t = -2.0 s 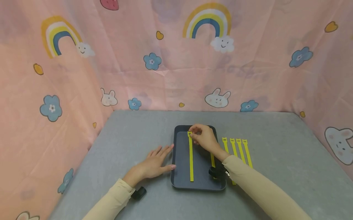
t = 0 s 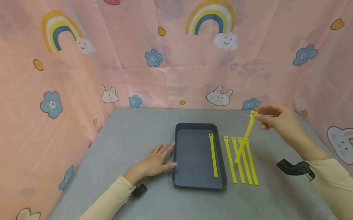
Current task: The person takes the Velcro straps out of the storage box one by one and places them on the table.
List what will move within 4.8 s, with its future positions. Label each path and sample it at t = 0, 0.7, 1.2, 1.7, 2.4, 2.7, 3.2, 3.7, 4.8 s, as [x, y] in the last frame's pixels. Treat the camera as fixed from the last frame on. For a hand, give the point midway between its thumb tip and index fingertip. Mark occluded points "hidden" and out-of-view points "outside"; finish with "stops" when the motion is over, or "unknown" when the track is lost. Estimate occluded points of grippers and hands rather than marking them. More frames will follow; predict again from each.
yellow Velcro strap: [246, 137] [269, 153] [269, 160] [263, 161] [261, 161] stops
right hand: [257, 113] [275, 126] [273, 134] [263, 134] [259, 135] [256, 136] [255, 138] [255, 138] [227, 125]

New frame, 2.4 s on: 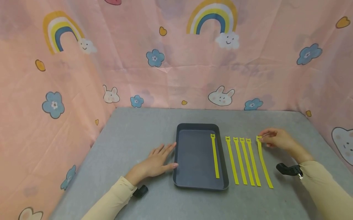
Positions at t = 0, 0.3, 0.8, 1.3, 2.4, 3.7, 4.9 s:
yellow Velcro strap: [215, 156] [215, 156] [215, 156] [215, 156] [215, 156] [213, 159] [197, 160]
right hand: [261, 136] [259, 137] [257, 139] [258, 139] [228, 125] [201, 141] [191, 141]

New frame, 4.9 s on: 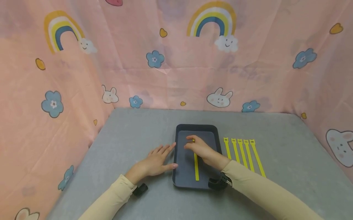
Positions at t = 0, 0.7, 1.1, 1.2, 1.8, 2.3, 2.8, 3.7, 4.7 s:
right hand: [190, 142] [200, 131] [200, 135] [200, 136] [199, 138] [199, 138] [199, 138] [198, 138] [198, 133]

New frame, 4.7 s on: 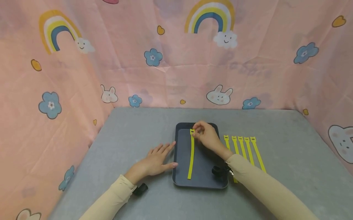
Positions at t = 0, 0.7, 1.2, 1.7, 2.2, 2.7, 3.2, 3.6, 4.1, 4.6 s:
yellow Velcro strap: [192, 154] [205, 141] [229, 136] [261, 146] [283, 161] [279, 161] [274, 161] [272, 162] [271, 162] hidden
right hand: [198, 132] [212, 121] [240, 115] [271, 122] [288, 135] [283, 136] [274, 136] [270, 136] [265, 136] unknown

